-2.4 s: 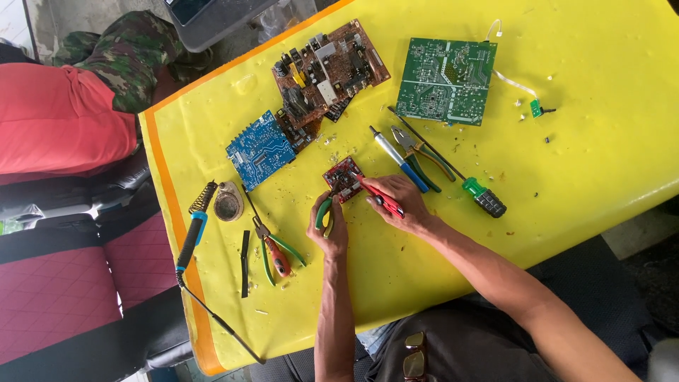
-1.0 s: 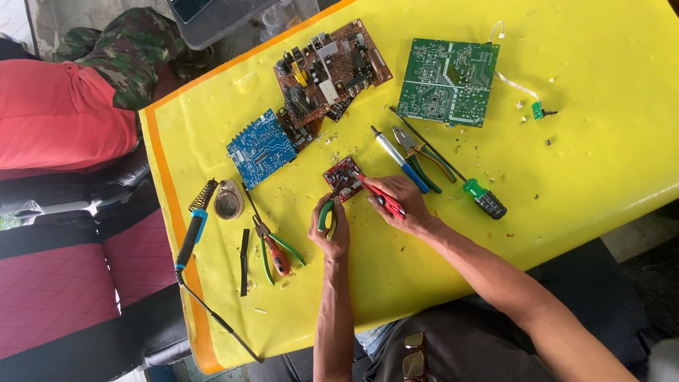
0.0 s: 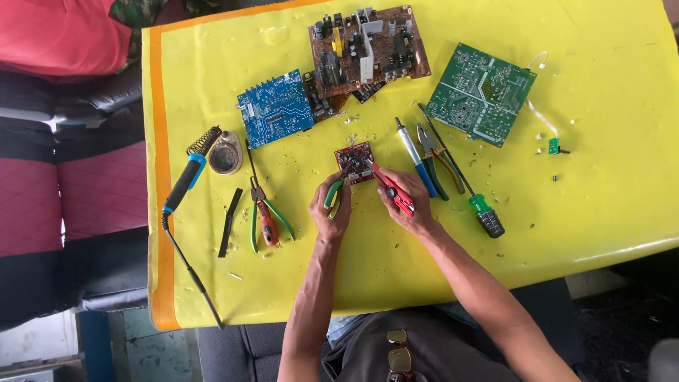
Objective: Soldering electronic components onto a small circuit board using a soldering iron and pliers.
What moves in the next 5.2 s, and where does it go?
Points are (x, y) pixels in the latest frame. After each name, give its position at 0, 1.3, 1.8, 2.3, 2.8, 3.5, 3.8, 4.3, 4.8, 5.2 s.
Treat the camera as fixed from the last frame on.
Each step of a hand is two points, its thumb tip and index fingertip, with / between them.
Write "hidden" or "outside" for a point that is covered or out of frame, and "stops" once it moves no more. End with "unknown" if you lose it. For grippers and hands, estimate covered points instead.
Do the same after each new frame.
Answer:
right hand: (380, 188)/(380, 173) (374, 178)/(373, 164) (374, 177)/(373, 160) (375, 177)/(375, 163) stops

